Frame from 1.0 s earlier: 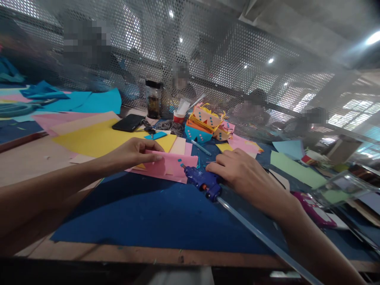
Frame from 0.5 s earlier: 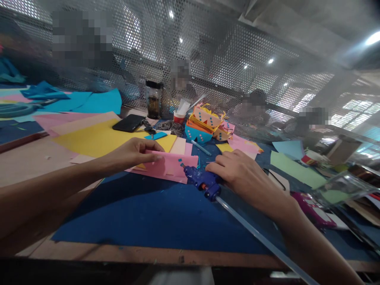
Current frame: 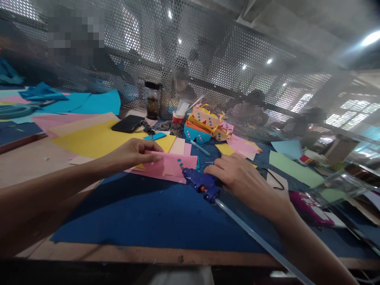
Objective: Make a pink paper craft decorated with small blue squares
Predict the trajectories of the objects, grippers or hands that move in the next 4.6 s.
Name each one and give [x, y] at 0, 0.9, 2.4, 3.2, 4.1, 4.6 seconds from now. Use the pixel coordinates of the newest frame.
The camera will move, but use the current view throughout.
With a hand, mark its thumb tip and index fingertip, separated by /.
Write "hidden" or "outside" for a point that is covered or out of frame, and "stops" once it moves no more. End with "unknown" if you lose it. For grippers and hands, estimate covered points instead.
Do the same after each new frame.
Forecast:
blue hot glue gun: [202, 183] [207, 181] [226, 187] [242, 195] stops
right hand: [212, 176]/[210, 179] [220, 174]/[212, 176] [238, 195]/[227, 180] [195, 164]/[190, 149] [187, 174]/[191, 172] [187, 174]/[191, 172]

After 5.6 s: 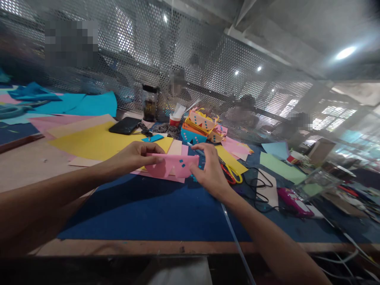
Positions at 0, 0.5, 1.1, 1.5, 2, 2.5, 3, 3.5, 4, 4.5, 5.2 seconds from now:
pink paper craft with blue squares: [172, 165] [173, 157] [174, 165] [175, 165] [175, 166] [174, 165] [174, 165] [174, 167] [174, 167] [173, 165] [168, 161]
blue hot glue gun: [236, 190] [236, 190] [236, 190] [236, 190] [236, 190] [236, 190] [236, 190] [236, 190] [236, 190] [236, 190] [220, 185]
left hand: [167, 159]/[163, 160] [166, 155]/[162, 156] [180, 165]/[171, 170] [180, 163]/[172, 172] [180, 164]/[172, 173] [181, 165]/[171, 170] [179, 164]/[170, 171] [180, 165]/[171, 173] [180, 165]/[170, 173] [177, 164]/[172, 166] [172, 158]/[167, 162]
right hand: [193, 163]/[193, 151] [184, 161]/[185, 156] [179, 166]/[181, 167] [182, 166]/[182, 167] [181, 165]/[180, 170] [180, 165]/[180, 163] [184, 163]/[182, 159] [184, 164]/[182, 159] [183, 163]/[181, 159] [193, 152]/[190, 162] [224, 176]/[222, 174]

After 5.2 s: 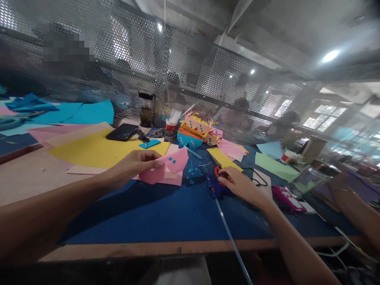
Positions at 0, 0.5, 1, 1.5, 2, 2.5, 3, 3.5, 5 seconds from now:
blue hot glue gun: [216, 186] [217, 186] [216, 186] [209, 182] [199, 176] [197, 176] [197, 177] [196, 177] [201, 175]
right hand: [219, 177]/[218, 175] [228, 194]/[220, 183] [228, 195]/[217, 180] unknown

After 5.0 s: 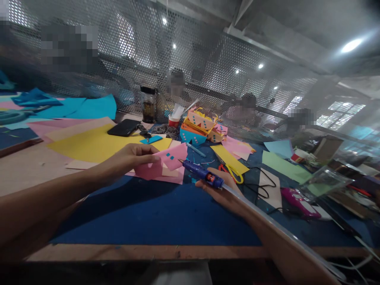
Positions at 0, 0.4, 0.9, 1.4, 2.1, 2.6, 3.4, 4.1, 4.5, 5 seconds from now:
pink paper craft with blue squares: [161, 161] [161, 159] [158, 158] [154, 154] [155, 156] [157, 157] [157, 157] [160, 160] stops
blue hot glue gun: [203, 174] [212, 167] [224, 161] [225, 169] [219, 170] [217, 170] [220, 167] [201, 176] [198, 180] [197, 180]
left hand: [162, 161]/[159, 162] [160, 157]/[159, 160] [160, 154]/[155, 156] [157, 151]/[151, 153] [157, 153]/[153, 156] [158, 155]/[154, 157] [159, 155]/[154, 156] [162, 159]/[156, 160] stops
right hand: [195, 184]/[205, 187] [200, 177]/[200, 179] [212, 169]/[210, 172] [217, 178]/[219, 179] [213, 177]/[222, 185] [210, 177]/[221, 186] [211, 175]/[216, 180] [193, 185]/[199, 183] [197, 188]/[195, 183] [199, 190]/[194, 183]

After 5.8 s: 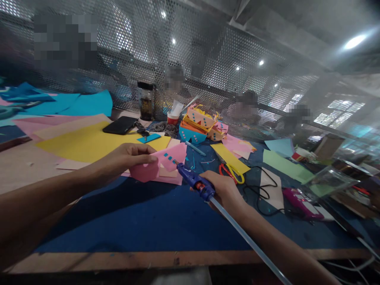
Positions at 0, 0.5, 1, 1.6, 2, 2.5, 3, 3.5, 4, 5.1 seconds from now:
pink paper craft with blue squares: [159, 162] [159, 162] [158, 160] [159, 160] [160, 161] [162, 165] [163, 166] stops
blue hot glue gun: [197, 182] [197, 182] [222, 167] [217, 177] [220, 179] [225, 183] stops
left hand: [159, 160]/[156, 161] [160, 159]/[156, 162] [159, 156]/[155, 159] [159, 157]/[155, 161] [161, 159]/[158, 161] [164, 164]/[160, 165] [164, 164]/[160, 167] stops
right hand: [201, 193]/[194, 186] [201, 193]/[193, 185] [221, 176]/[222, 166] [226, 184]/[221, 173] [181, 170]/[185, 160] [174, 172]/[174, 162] [175, 171]/[175, 165] [177, 173]/[175, 169] stops

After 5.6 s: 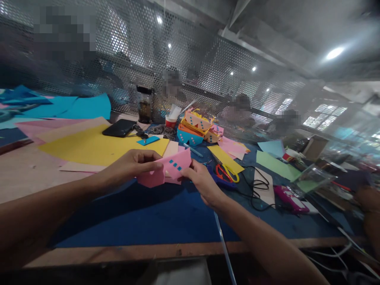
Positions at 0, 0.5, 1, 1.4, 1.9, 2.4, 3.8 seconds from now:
pink paper craft with blue squares: [164, 168] [164, 168] [173, 161] [176, 158] [174, 156] [173, 157] [177, 161]
blue hot glue gun: [222, 180] [222, 180] [222, 180] [219, 179] [217, 178] [215, 178] [187, 173]
left hand: [165, 165]/[160, 169] [165, 164]/[161, 168] [164, 160]/[167, 155] [163, 155]/[162, 157] [163, 158]/[159, 156] [162, 155]/[160, 155] [164, 159]/[162, 158]
right hand: [180, 171]/[177, 165] [183, 164]/[181, 165] [196, 151]/[195, 158] [200, 148]/[198, 155] [198, 152]/[198, 157] [225, 186]/[219, 178] [183, 183]/[190, 185]

